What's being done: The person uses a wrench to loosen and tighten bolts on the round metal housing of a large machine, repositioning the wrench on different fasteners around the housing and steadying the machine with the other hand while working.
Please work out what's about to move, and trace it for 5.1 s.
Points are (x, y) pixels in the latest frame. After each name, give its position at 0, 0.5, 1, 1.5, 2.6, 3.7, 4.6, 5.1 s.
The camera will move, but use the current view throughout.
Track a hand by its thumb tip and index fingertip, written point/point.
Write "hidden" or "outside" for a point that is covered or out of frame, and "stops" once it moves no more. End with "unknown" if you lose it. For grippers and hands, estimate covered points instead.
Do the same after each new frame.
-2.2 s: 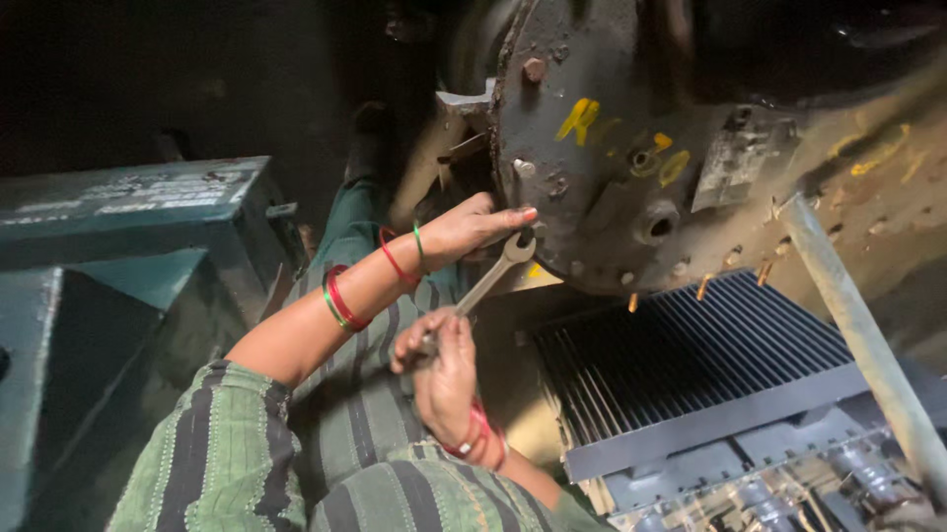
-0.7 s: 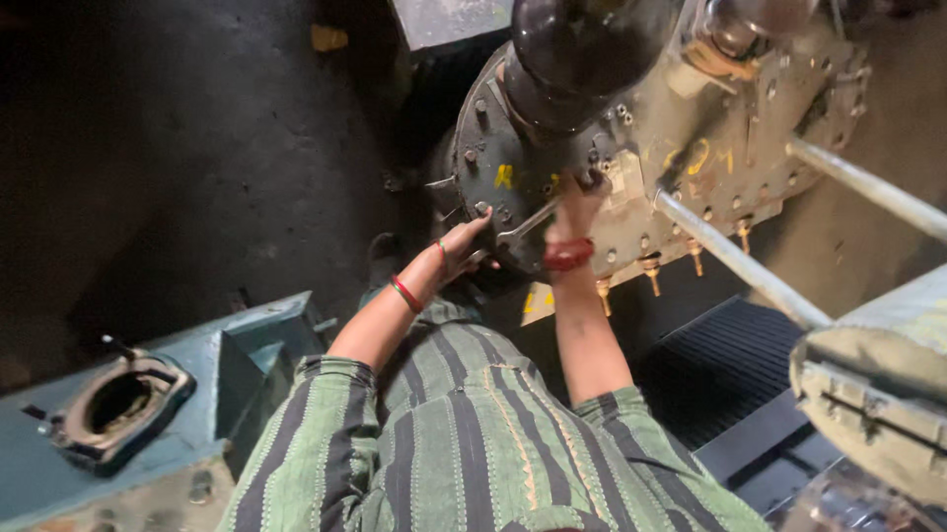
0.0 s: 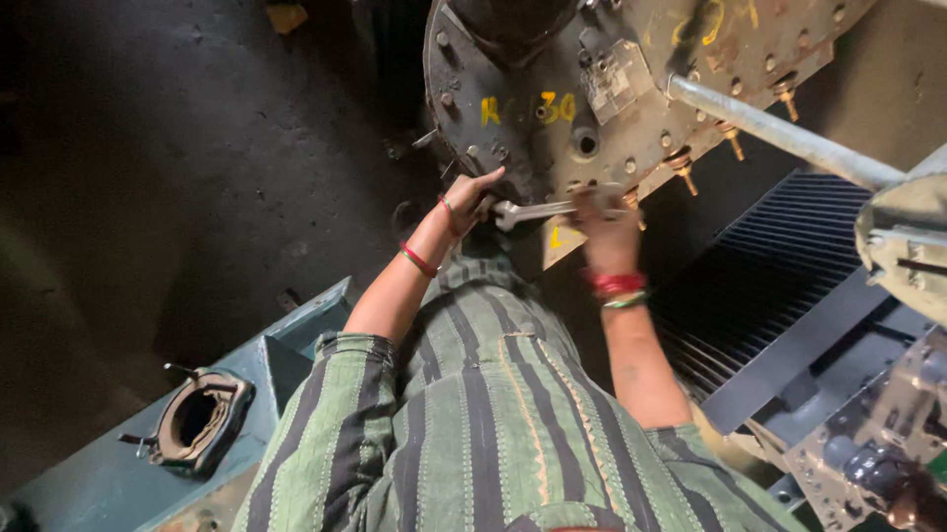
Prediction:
large silver open-ended wrench: (553, 208) (553, 197) (545, 187) (459, 116) (520, 241) (480, 240) (501, 107) (493, 111)
slim steel open-ended wrench: hidden (463, 233) (461, 233) (459, 233) (467, 223) (455, 215) (461, 208) hidden
left hand: (507, 161)/(498, 188) (508, 186)/(501, 193) (506, 182)/(499, 188) (493, 181)/(493, 176) (473, 165)/(493, 186) (470, 199)/(482, 198) (469, 157)/(491, 191) (462, 161)/(483, 176)
right hand: (579, 191)/(577, 199) (585, 190)/(590, 184) (575, 168)/(579, 169) (420, 85)/(433, 89) (511, 258)/(496, 268) (471, 255)/(467, 268) (474, 85)/(513, 83) (487, 94)/(495, 102)

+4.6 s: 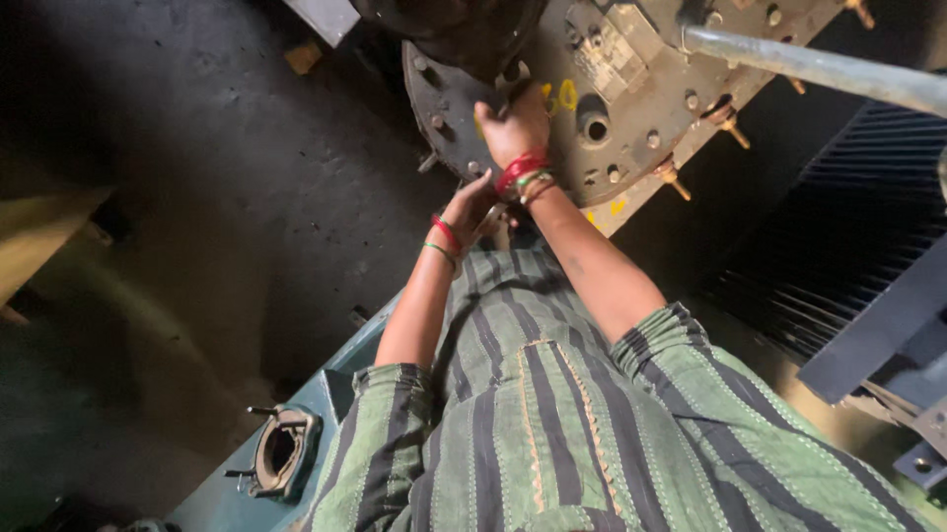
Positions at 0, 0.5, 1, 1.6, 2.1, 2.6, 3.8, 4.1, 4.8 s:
large silver open-ended wrench: (509, 112) (502, 117) (526, 179) (567, 214) (551, 162) (464, 142) (553, 236) (559, 164) (445, 220)
slim steel open-ended wrench: (490, 220) hidden hidden hidden hidden hidden (485, 255) (476, 246) hidden
left hand: (487, 168)/(518, 195) (483, 172)/(507, 182) (491, 177)/(518, 192) (514, 201)/(510, 202) (497, 197)/(510, 200) (489, 179)/(511, 185) (514, 187)/(509, 187) (505, 172)/(508, 182) (487, 190)/(494, 170)
right hand: (476, 98)/(516, 84) (492, 102)/(503, 106) (532, 142)/(525, 138) (593, 214)/(587, 213) (564, 140)/(568, 127) (439, 147)/(462, 146) (579, 266)/(580, 250) (612, 122)/(614, 123) (365, 247)/(373, 212)

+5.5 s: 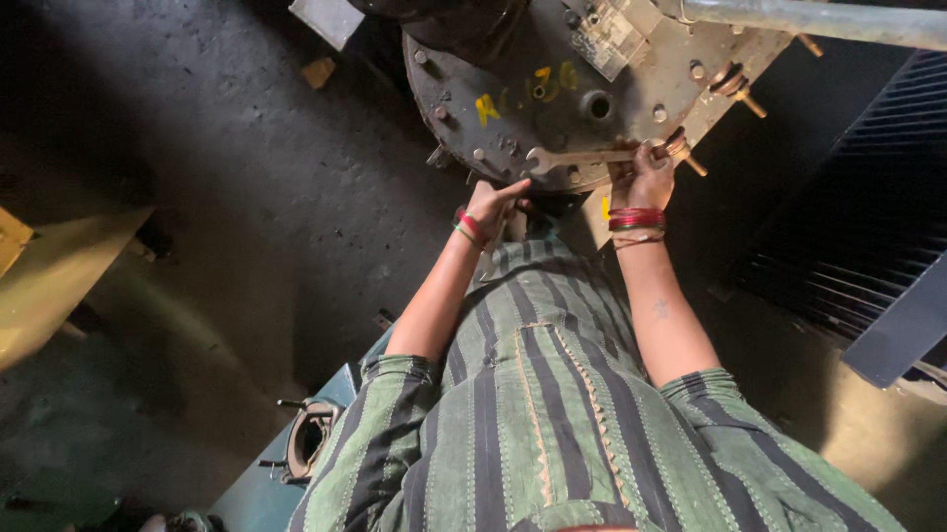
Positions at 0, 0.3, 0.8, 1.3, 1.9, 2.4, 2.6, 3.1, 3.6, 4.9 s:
large silver open-ended wrench: (599, 157) (584, 141) (572, 143) (546, 130) (471, 186) (563, 217) (563, 210) (546, 122) (515, 216) (662, 181)
slim steel open-ended wrench: hidden hidden hidden hidden (492, 256) (492, 241) (495, 236) hidden hidden (509, 225)
left hand: (529, 182)/(527, 181) (529, 176)/(522, 186) (530, 180)/(517, 192) (532, 172)/(510, 187) (484, 181)/(493, 156) (531, 177)/(519, 175) (531, 172)/(518, 178) (494, 144)/(524, 154) (495, 144)/(522, 154) (503, 181)/(526, 171)
right hand: (644, 137)/(647, 135) (628, 103)/(633, 96) (606, 92)/(610, 87) (557, 31)/(566, 40) (408, 202)/(425, 183) (564, 277)/(576, 257) (570, 257)/(584, 247) (601, 49)/(568, 44) (488, 283)/(482, 266) (649, 177)/(638, 169)

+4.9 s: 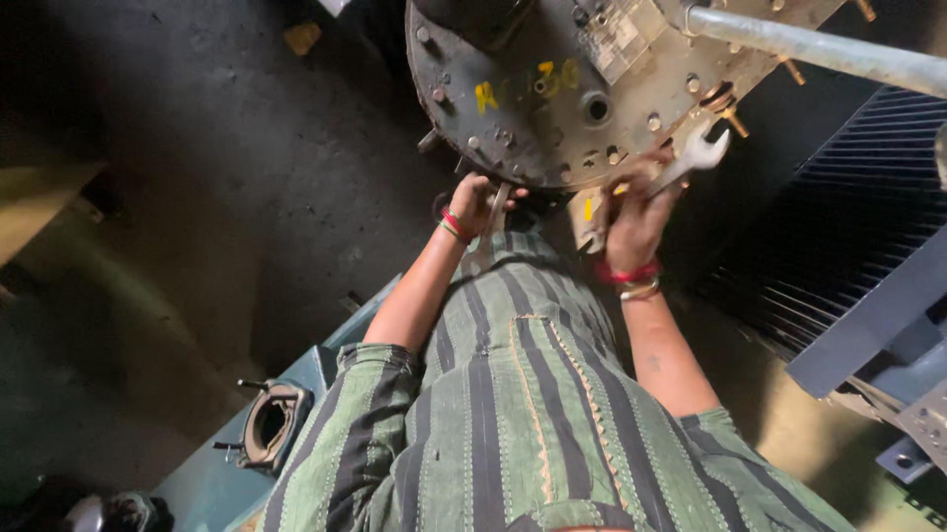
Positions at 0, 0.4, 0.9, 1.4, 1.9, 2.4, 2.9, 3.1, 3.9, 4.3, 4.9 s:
large silver open-ended wrench: (651, 189) (584, 218) (522, 243) (501, 215) (556, 123) (567, 172) (579, 184) (586, 170) (521, 138) (497, 127) (490, 120)
slim steel open-ended wrench: (494, 219) (508, 219) hidden hidden hidden (498, 222) (539, 223) (529, 215) hidden hidden hidden
left hand: (492, 174)/(516, 167) (518, 182)/(528, 167) (528, 181)/(535, 157) (511, 171)/(518, 159) (533, 165)/(538, 159) (515, 180)/(510, 183) (539, 178)/(542, 162) (536, 158)/(542, 161) (500, 135)/(508, 130) (513, 125)/(526, 112) (504, 125)/(519, 114)
right hand: (640, 185)/(629, 175) (592, 173)/(576, 182) (536, 167)/(522, 175) (531, 157)/(506, 165) (527, 186)/(529, 180) (544, 174)/(559, 170) (538, 176)/(547, 165) (530, 173)/(543, 162) (500, 148)/(498, 127) (492, 136)/(485, 123) (493, 127)/(480, 115)

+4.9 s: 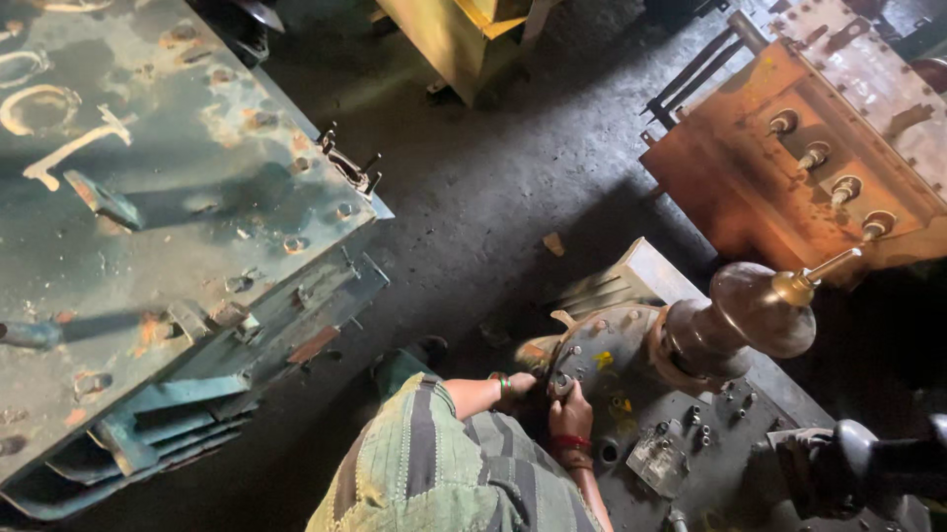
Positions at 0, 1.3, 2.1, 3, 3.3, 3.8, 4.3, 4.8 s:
large silver open-ended wrench: (562, 389) (545, 391) (558, 403) (496, 473) (475, 439) (475, 406) (578, 420) (471, 448)
left hand: (570, 398)/(580, 409) (550, 394)/(555, 404) (544, 363)/(543, 380) (517, 402)/(520, 413) (512, 403)/(515, 412) (534, 400)/(526, 397) (541, 417)/(546, 425) (511, 421)/(522, 422)
right hand: (558, 391)/(564, 380) (544, 396)/(551, 388) (551, 391)/(561, 385) (538, 435)/(529, 428) (522, 416)/(513, 411) (535, 412)/(525, 408) (525, 397)/(534, 400) (523, 430)/(510, 422)

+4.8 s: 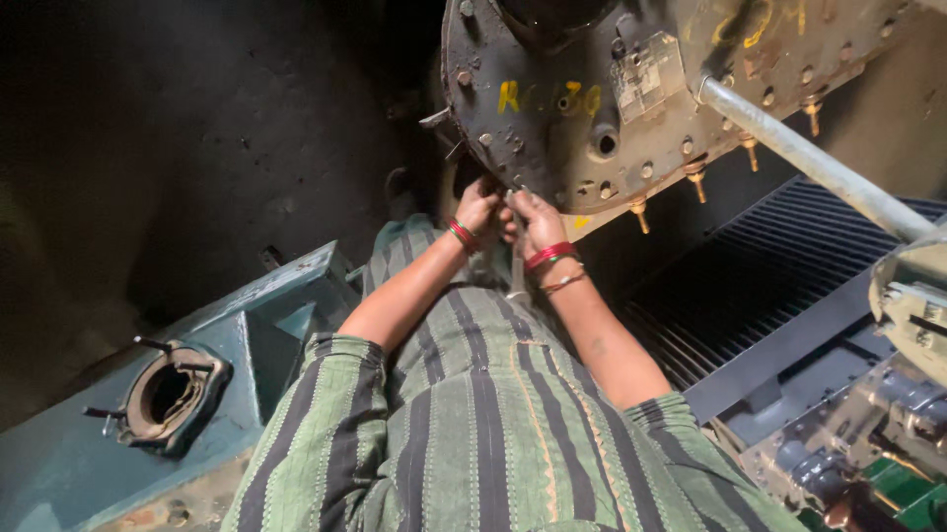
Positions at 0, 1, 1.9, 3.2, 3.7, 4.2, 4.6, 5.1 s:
large silver open-ended wrench: (516, 248) (586, 162) (485, 231) (478, 224) (577, 193) (572, 195) (514, 235) (506, 239)
slim steel open-ended wrench: hidden (475, 199) hidden hidden hidden (478, 196) (480, 210) (482, 229)
left hand: (507, 194)/(512, 179) (510, 186)/(510, 194) (512, 179)/(515, 163) (513, 167)/(512, 162) (515, 174)/(526, 168) (518, 167)/(522, 173) (524, 183)/(529, 167) (516, 183)/(529, 159)
right hand: (520, 185)/(507, 193) (517, 168)/(523, 168) (515, 160)/(504, 167) (524, 152)/(506, 152) (503, 177)/(509, 163) (526, 184)/(532, 181) (517, 165)/(508, 172) (511, 146)/(500, 162)

